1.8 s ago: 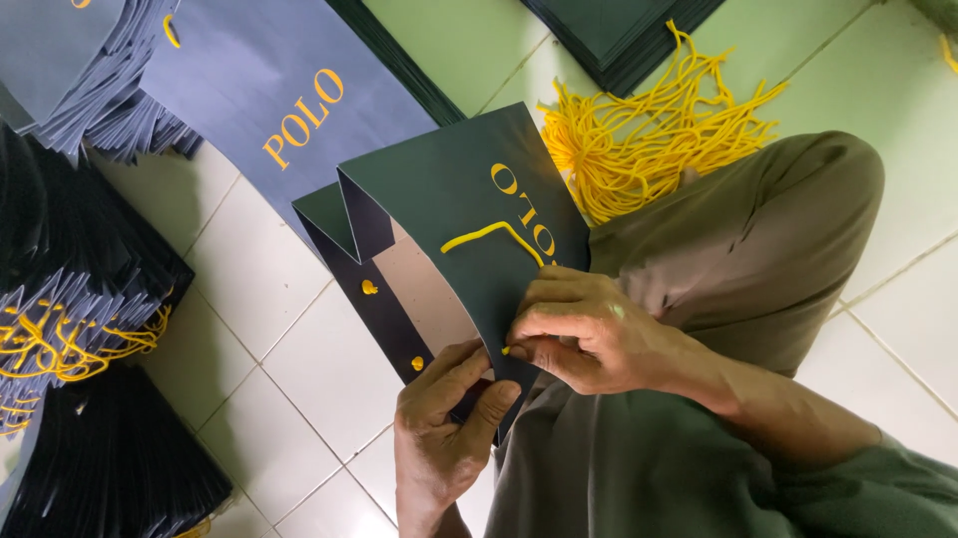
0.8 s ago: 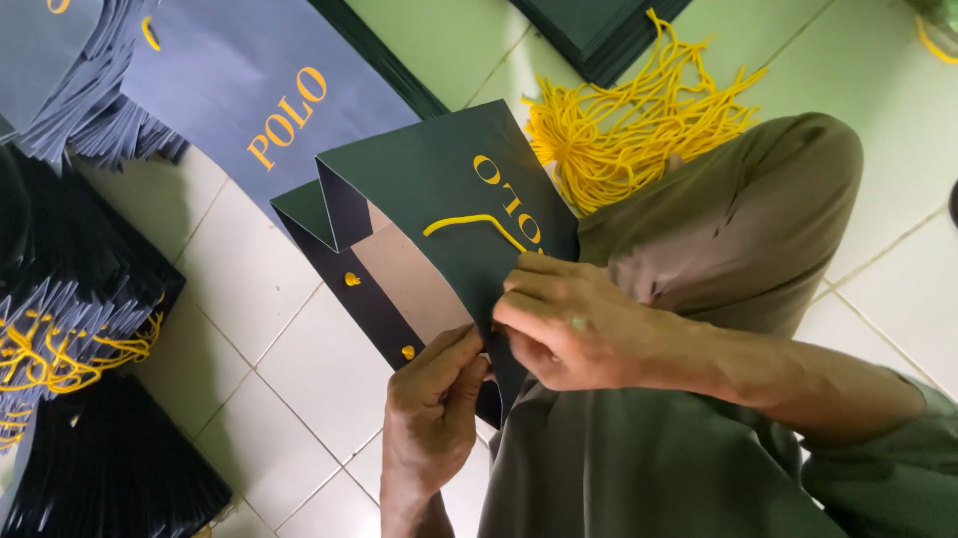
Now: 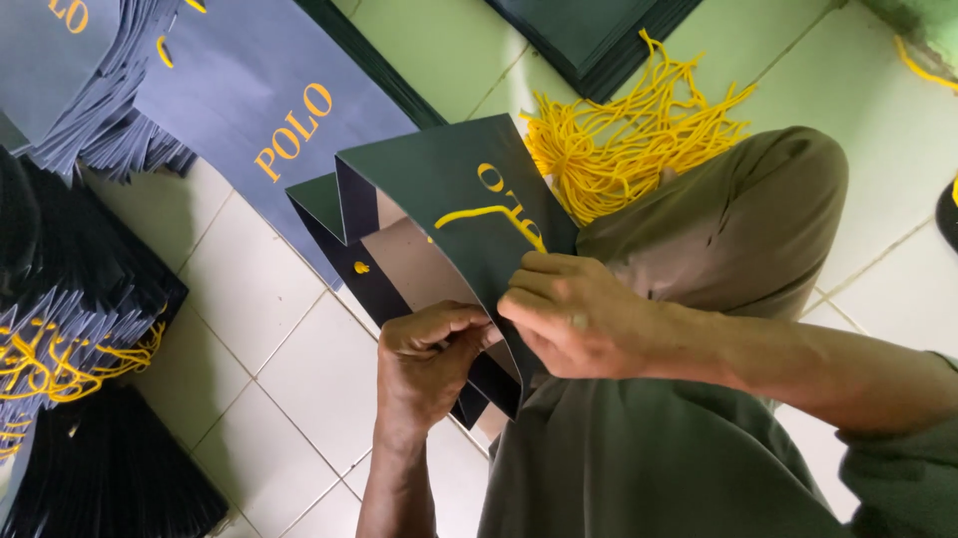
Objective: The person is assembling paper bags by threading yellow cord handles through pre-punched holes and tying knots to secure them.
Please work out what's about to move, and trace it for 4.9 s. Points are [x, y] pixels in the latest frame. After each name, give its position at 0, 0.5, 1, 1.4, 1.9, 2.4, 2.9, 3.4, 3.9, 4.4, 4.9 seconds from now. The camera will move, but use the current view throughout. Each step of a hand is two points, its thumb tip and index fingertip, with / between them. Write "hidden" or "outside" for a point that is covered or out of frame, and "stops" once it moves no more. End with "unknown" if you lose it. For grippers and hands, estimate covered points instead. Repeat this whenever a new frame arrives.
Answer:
navy POLO paper bag: [434, 254] [437, 254] [445, 255] [451, 240] [449, 241] [452, 246] [450, 245] [449, 231] [456, 243] [460, 239] [468, 237]
yellow cord handle: [504, 214] [502, 215] [511, 218] [540, 203] [532, 214] [527, 221] [526, 214] [541, 212] stops
right hand: [515, 300]/[522, 325] [519, 298]/[527, 315] [532, 293]/[520, 302] [533, 288]/[539, 314] [535, 296]/[522, 291] [540, 307]/[512, 270] [540, 304]/[540, 305] [534, 319]/[540, 312] [543, 314]/[541, 313] [546, 316]/[517, 297] [536, 318]/[500, 292]

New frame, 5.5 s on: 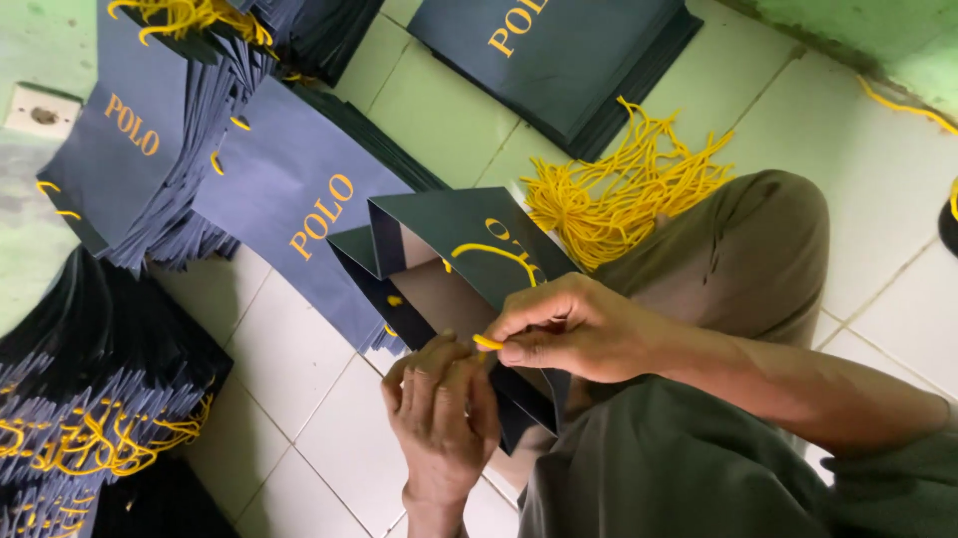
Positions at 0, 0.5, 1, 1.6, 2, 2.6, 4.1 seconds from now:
navy POLO paper bag: [457, 291] [453, 279] [449, 278] [446, 283] [448, 286] [445, 283] [434, 282]
yellow cord handle: [524, 265] [516, 253] [515, 251] [495, 263] [490, 272] [487, 264] [495, 249]
left hand: [475, 364]/[475, 361] [495, 366]/[475, 341] [477, 353]/[444, 373] [463, 343]/[446, 352] [479, 360]/[474, 352] [487, 353]/[475, 348] [486, 389]/[469, 365]
right hand: [507, 362]/[491, 357] [498, 350]/[491, 345] [495, 337]/[468, 331] [495, 339]/[489, 341] [495, 359]/[499, 362] [490, 354]/[489, 349] [488, 367]/[477, 358]

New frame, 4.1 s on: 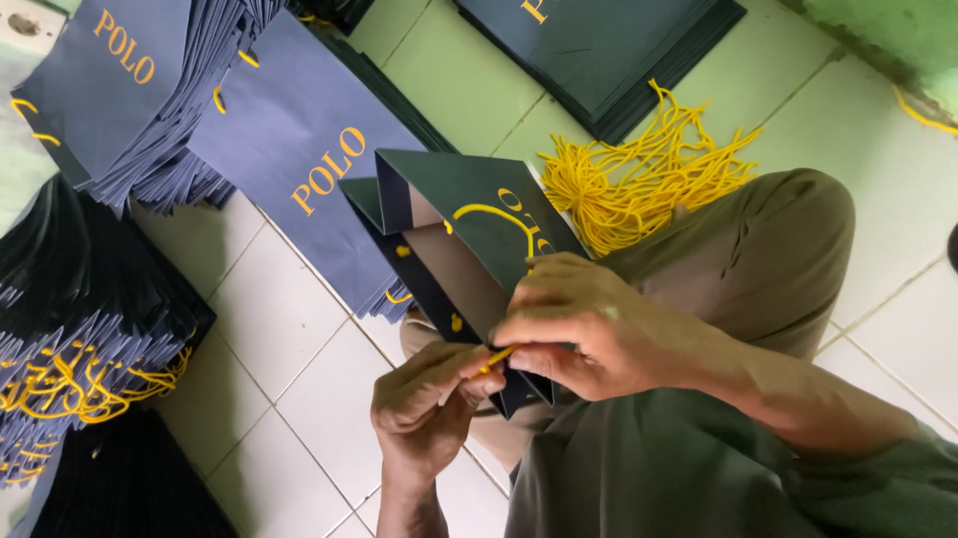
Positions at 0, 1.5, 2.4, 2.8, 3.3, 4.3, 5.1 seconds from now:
navy POLO paper bag: [461, 262] [461, 265] [461, 263] [462, 266] [466, 261] [464, 264] [441, 273]
yellow cord handle: [527, 235] [536, 237] [533, 235] [535, 237] [540, 230] [534, 237] [471, 266]
left hand: [500, 376]/[488, 350] [472, 375]/[465, 368] [497, 380]/[478, 364] [489, 375]/[482, 344] [494, 363]/[488, 353] [500, 387]/[490, 353] [460, 367]/[457, 360]
right hand: [511, 353]/[501, 343] [512, 332]/[520, 341] [508, 333]/[518, 338] [503, 337]/[515, 344] [526, 341]/[527, 344] [518, 343]/[532, 344] [509, 337]/[482, 295]

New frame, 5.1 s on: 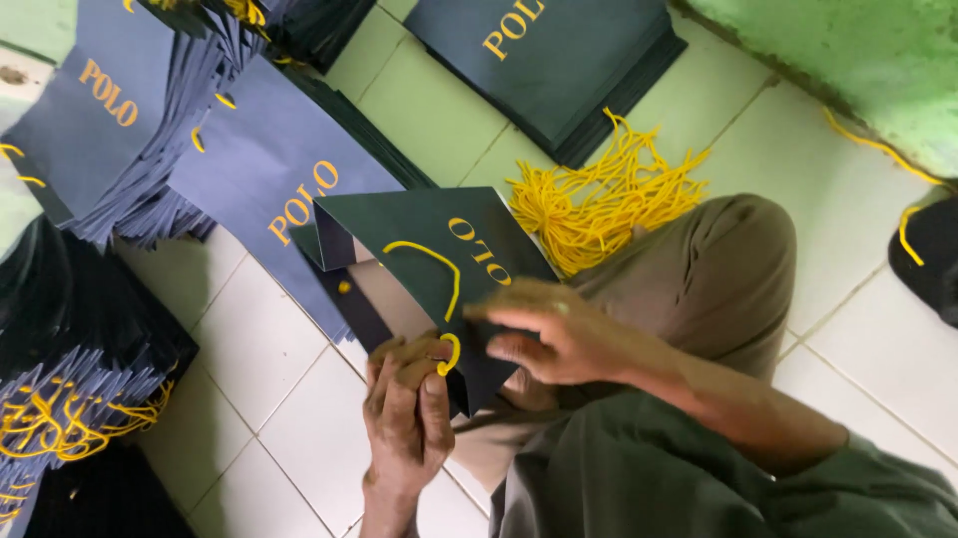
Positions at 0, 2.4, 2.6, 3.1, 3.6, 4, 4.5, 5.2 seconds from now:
navy POLO paper bag: [427, 284] [55, 416] [278, 315] [233, 277] [206, 214] [228, 206] [261, 199] [261, 199]
yellow cord handle: [455, 276] [327, 162] [386, 178] [187, 35] [168, 114] [189, 124] stops
left hand: [446, 375]/[443, 369] [83, 430]/outside [284, 458]/[220, 332] [353, 349]/[361, 335] [255, 276]/[259, 280] [281, 278]/[255, 284] [284, 290]/[263, 286] [435, 296]/[430, 289]
right hand: [493, 345]/[466, 304] [148, 130]/[142, 128] [227, 115]/[211, 30] outside [150, 102]/[161, 82] [308, 200]/[288, 155] [398, 144]/[395, 111] [533, 143]/[533, 116]

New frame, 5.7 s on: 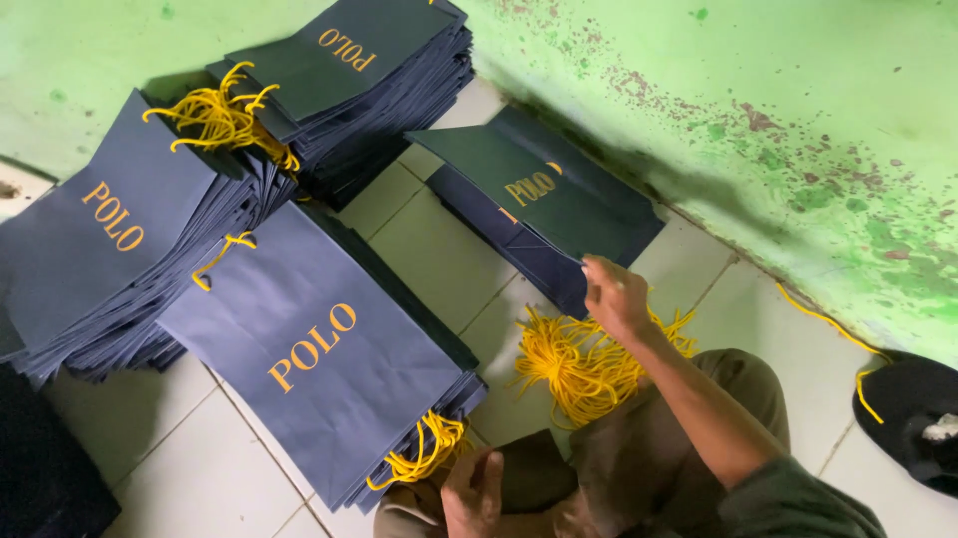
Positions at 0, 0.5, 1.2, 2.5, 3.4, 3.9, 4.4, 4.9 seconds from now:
navy POLO paper bag: [534, 190] [433, 341] [504, 425] [427, 477] [406, 518] [430, 506] [447, 519] [460, 510]
yellow cord handle: hidden hidden hidden hidden [599, 364] [612, 496] outside outside
left hand: [497, 459]/[490, 451] [445, 381]/[435, 380] outside outside outside outside outside outside
right hand: [594, 281]/[587, 264] [552, 480]/[549, 470] [554, 518]/[531, 449] outside [604, 370]/[604, 365] [647, 527]/[644, 479] outside outside

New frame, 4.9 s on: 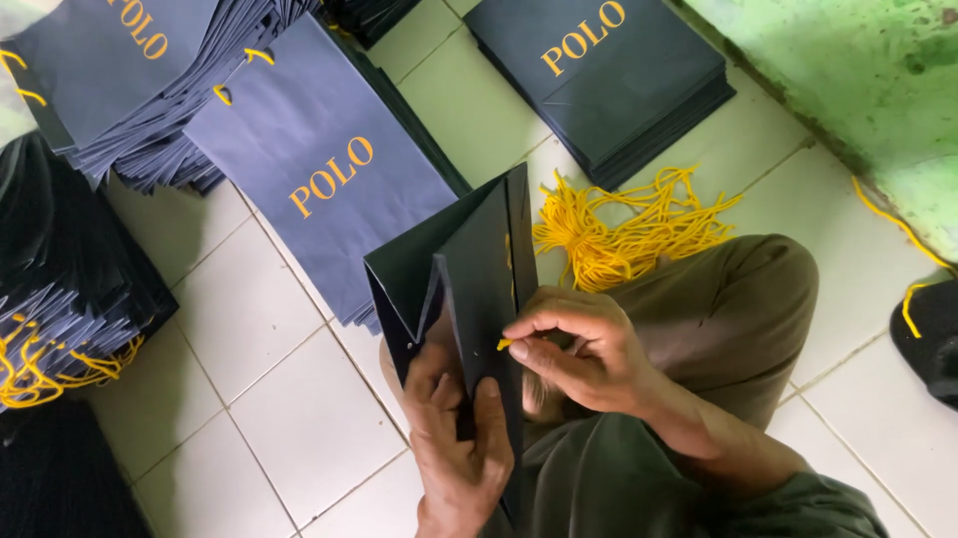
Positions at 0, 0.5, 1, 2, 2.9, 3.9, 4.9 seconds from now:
navy POLO paper bag: [457, 314] [468, 315] [484, 317] [498, 321] [482, 320] [493, 319] [505, 318]
yellow cord handle: [507, 344] [505, 366] [514, 372] [564, 365] [535, 359] [581, 301] [549, 310]
left hand: [490, 395]/[439, 352] [504, 402]/[492, 361] [518, 410]/[506, 366] [504, 391]/[513, 374] [520, 376]/[515, 358] [529, 372]/[532, 355] [493, 340]/[498, 332]
right hand: [516, 351]/[510, 342] [514, 365]/[510, 361] [521, 366]/[526, 366] [537, 368]/[534, 372] [550, 364]/[542, 358] [549, 373]/[554, 382] [559, 335]/[555, 279]

